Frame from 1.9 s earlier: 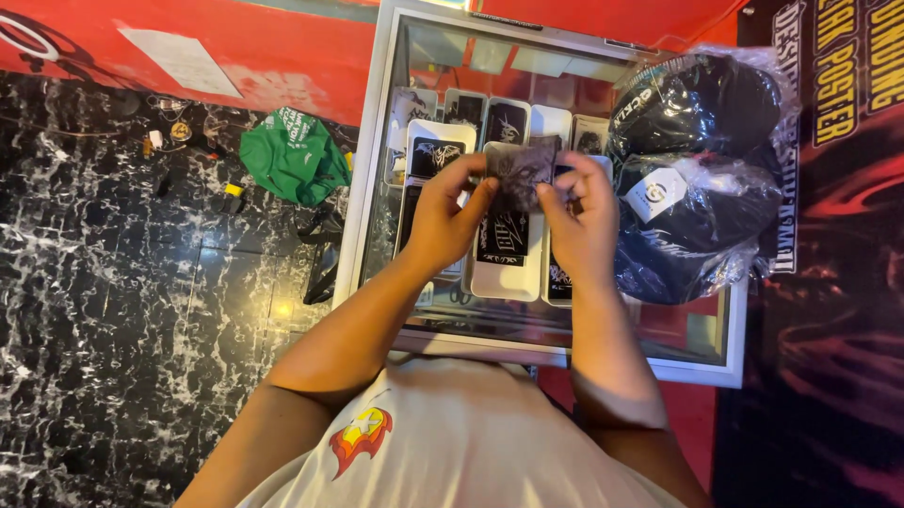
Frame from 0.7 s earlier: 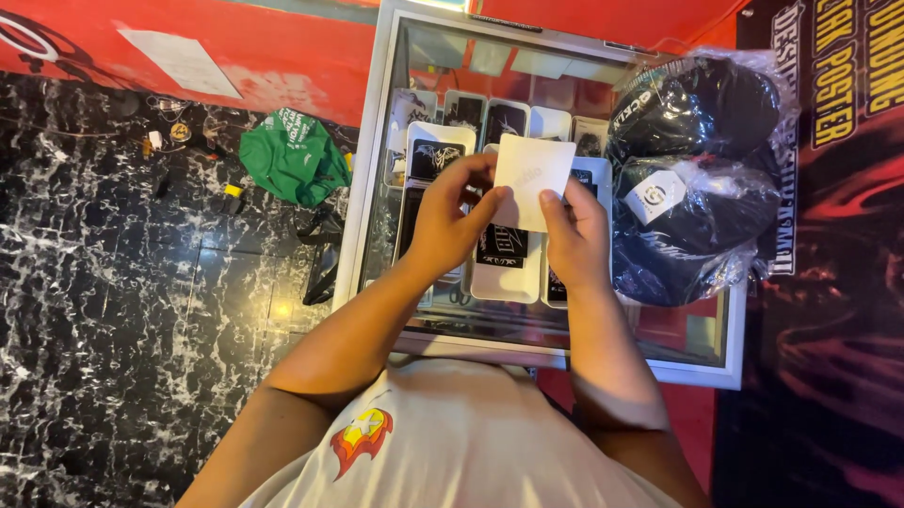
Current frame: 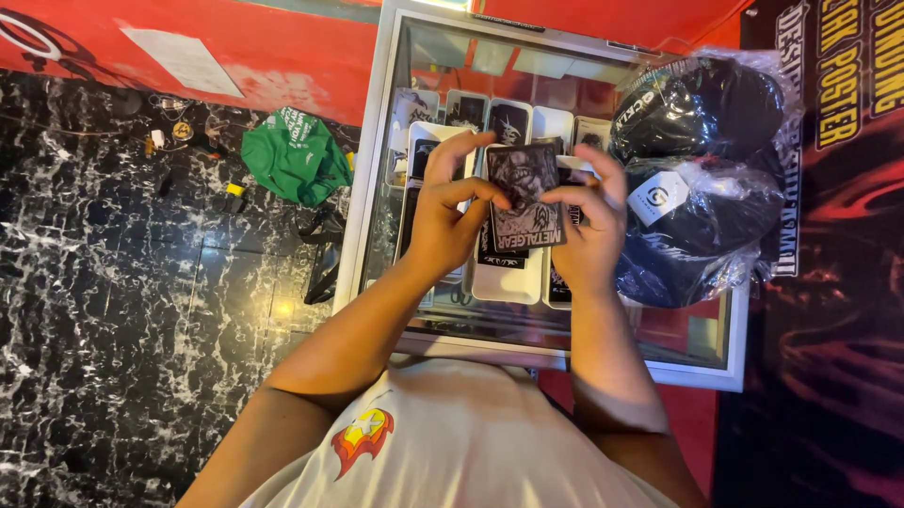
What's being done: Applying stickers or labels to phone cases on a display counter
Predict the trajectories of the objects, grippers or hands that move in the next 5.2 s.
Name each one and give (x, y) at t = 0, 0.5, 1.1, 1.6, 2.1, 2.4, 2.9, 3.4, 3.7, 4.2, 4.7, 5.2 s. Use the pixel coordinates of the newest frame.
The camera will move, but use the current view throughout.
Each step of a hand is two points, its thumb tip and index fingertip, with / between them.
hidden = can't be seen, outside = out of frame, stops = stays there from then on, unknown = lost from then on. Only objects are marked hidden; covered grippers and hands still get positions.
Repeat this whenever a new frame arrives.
grey illustrated Metalgear sticker: (525, 196) (518, 177) (539, 204) (529, 181) (520, 181) (524, 168) (503, 168) (516, 180) (515, 191) (521, 177) (511, 176) (518, 192)
left hand: (485, 190)/(504, 205) (490, 183)/(505, 168) (516, 216)/(523, 195) (504, 192)/(502, 170) (495, 187)/(497, 170) (513, 197)/(503, 184) (505, 195)/(496, 167) (487, 177)/(492, 163) (485, 191)/(498, 211) (493, 181)/(498, 166) (510, 195)/(515, 186) (488, 186)/(503, 192)
right hand: (554, 182)/(544, 197) (532, 207)/(533, 177) (552, 191)/(580, 161) (537, 195)/(546, 189) (518, 208)/(533, 196) (527, 200)/(536, 178) (514, 222)/(502, 187) (536, 194)/(539, 177) (549, 190)/(540, 197) (541, 193)/(553, 163) (533, 203)/(511, 193) (548, 194)/(535, 189)

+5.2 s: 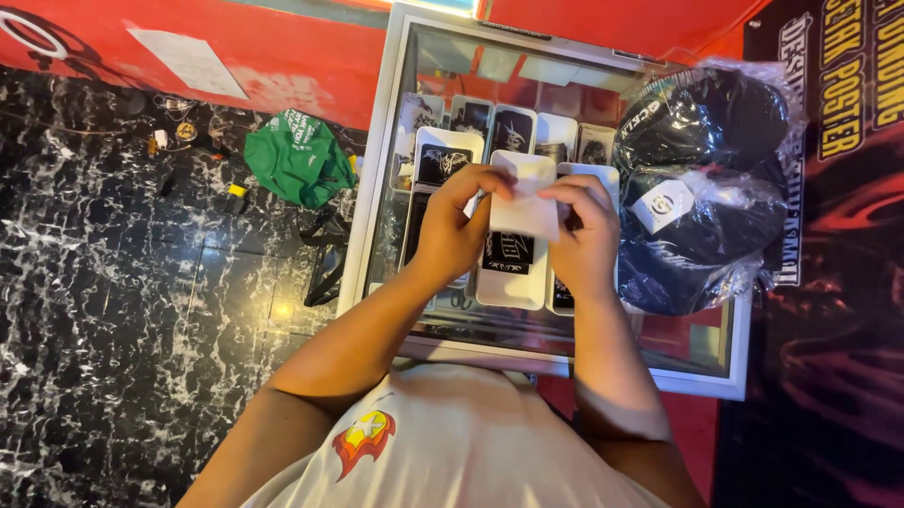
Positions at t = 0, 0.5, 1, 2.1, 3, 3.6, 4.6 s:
grey illustrated Metalgear sticker: (524, 198) (538, 168) (503, 171) (510, 227) (507, 237) stops
black Metalgear skull sticker: (415, 224) (415, 224) (415, 224) (415, 224) (457, 195) (532, 187) (523, 198)
left hand: (495, 191)/(510, 198) (516, 202)/(517, 182) (502, 191)/(503, 173) (436, 205)/(451, 183) (450, 178)/(454, 168) (499, 178)/(489, 156) (485, 183)/(497, 165)
right hand: (553, 200)/(541, 194) (534, 200)/(547, 177) (519, 213)/(517, 182) (528, 227)/(523, 215) (513, 217)/(509, 201) (551, 196)/(554, 188) (545, 200)/(549, 173)

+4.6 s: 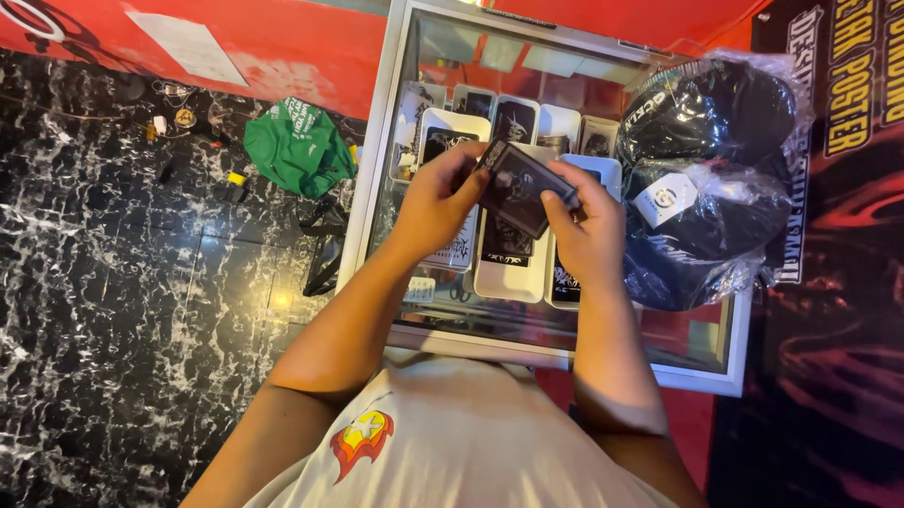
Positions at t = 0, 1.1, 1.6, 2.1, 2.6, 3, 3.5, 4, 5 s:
black Metalgear skull sticker: (524, 189) (512, 157) (506, 167) (515, 167) (524, 185) (516, 187) (524, 157) (518, 151) (532, 159)
left hand: (487, 173)/(499, 155) (490, 169)/(508, 138) (499, 164)/(499, 164) (487, 159)/(504, 160) (497, 182)/(514, 203) (499, 182)/(505, 196) (497, 177)/(497, 154) (500, 178)/(520, 173) (522, 196)/(525, 171)
right hand: (547, 192)/(551, 164) (513, 204)/(513, 205) (549, 188)/(545, 174) (553, 192)/(568, 166) (565, 183)/(551, 189) (560, 182)/(552, 190) (543, 195)/(551, 172) (507, 215)/(511, 188) (536, 185)/(532, 181)

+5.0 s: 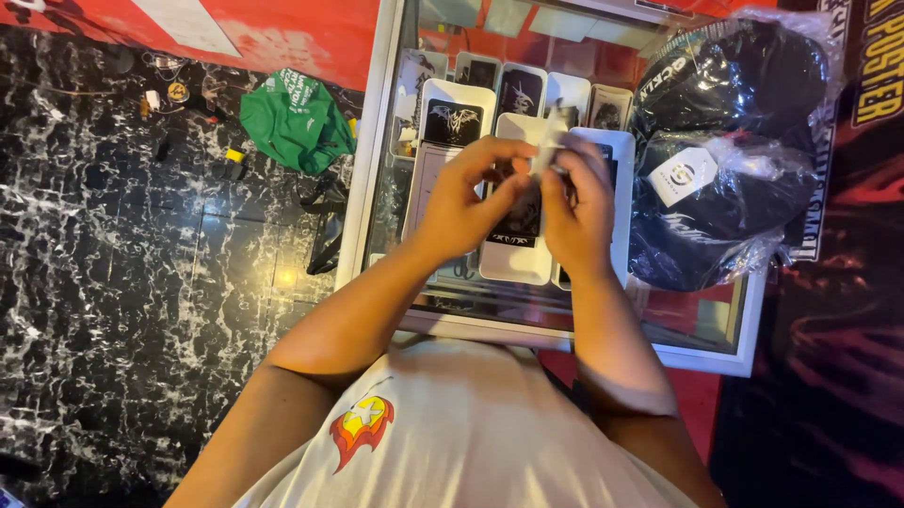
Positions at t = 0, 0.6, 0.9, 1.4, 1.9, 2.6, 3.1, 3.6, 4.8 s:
black Metalgear skull sticker: (548, 147) (540, 144) (533, 156) (516, 191) (530, 230) stops
white spiked-face sticker: (428, 183) (428, 183) (428, 183) (428, 183) (457, 198) (480, 181) (556, 180) (545, 183) (572, 178)
left hand: (530, 176)/(534, 151) (523, 170)/(531, 139) (518, 165)/(520, 152) (449, 182)/(475, 161) (460, 167)/(465, 142) (484, 134)/(477, 88) (517, 184)/(540, 147) (510, 185)/(528, 158) (523, 174)/(521, 145)
right hand: (546, 164)/(541, 160) (562, 168)/(547, 159) (553, 166)/(557, 147) (533, 190)/(537, 165) (533, 184)/(537, 159) (531, 190)/(522, 183) (565, 183)/(548, 163) (561, 201)/(571, 176) (589, 192)/(586, 182)

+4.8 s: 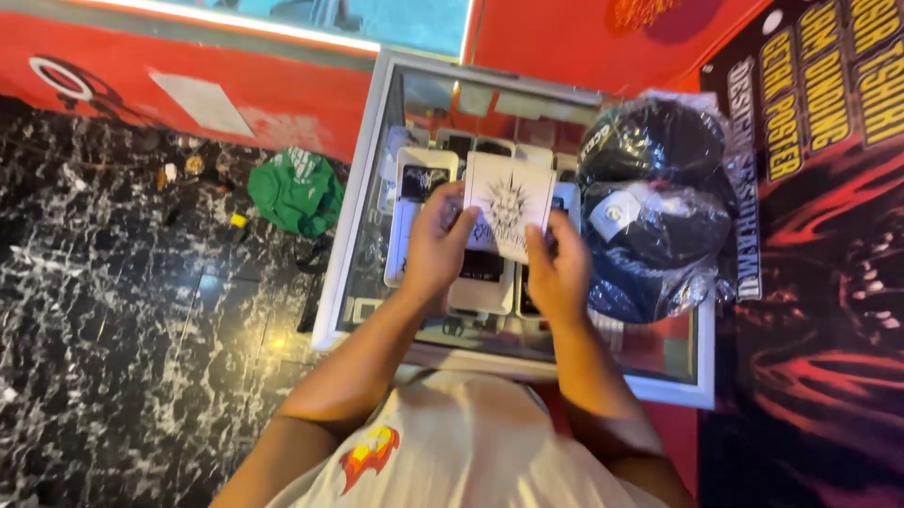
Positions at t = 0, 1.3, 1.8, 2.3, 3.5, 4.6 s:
white spiked-face sticker: (507, 206) (532, 209) (505, 200) (507, 234) (509, 218) (512, 214)
left hand: (477, 213)/(474, 188) (508, 221)/(507, 196) (479, 214)/(479, 203) (501, 221)/(500, 228) (498, 224)/(514, 208) (489, 218)/(494, 199)
right hand: (530, 224)/(528, 216) (550, 221)/(544, 205) (525, 238)/(549, 208) (554, 220)/(542, 228) (513, 268)/(514, 225) (546, 237)/(521, 231)

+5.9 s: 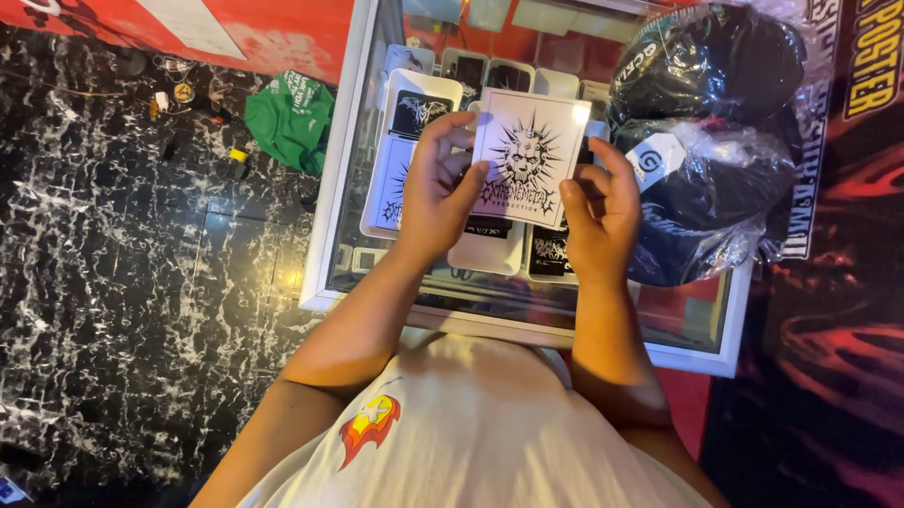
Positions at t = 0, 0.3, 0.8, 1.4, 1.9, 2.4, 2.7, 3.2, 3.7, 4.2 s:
white spiked-face sticker: (527, 158) (549, 151) (510, 202) stops
white spiked-face sticker: (394, 186) (394, 186) (394, 186) (406, 151) (485, 178) (518, 133) (499, 138) (577, 137) (598, 126) (582, 126)
left hand: (486, 164)/(470, 117) (473, 150)/(458, 117) (400, 175)/(449, 129) (429, 149)/(436, 120) (516, 142)/(513, 124) (501, 131)/(507, 116) (533, 151)/(539, 126) (498, 133)/(499, 106) (522, 149)/(534, 120) (535, 156)/(550, 136)
right hand: (570, 183)/(594, 146) (593, 173)/(594, 155) (533, 173)/(534, 159) (512, 186)/(509, 171) (528, 174)/(525, 163) (553, 148)/(586, 139) (561, 166)/(525, 155) (564, 165)/(610, 119) (507, 199)/(530, 150) (567, 175)/(583, 131)

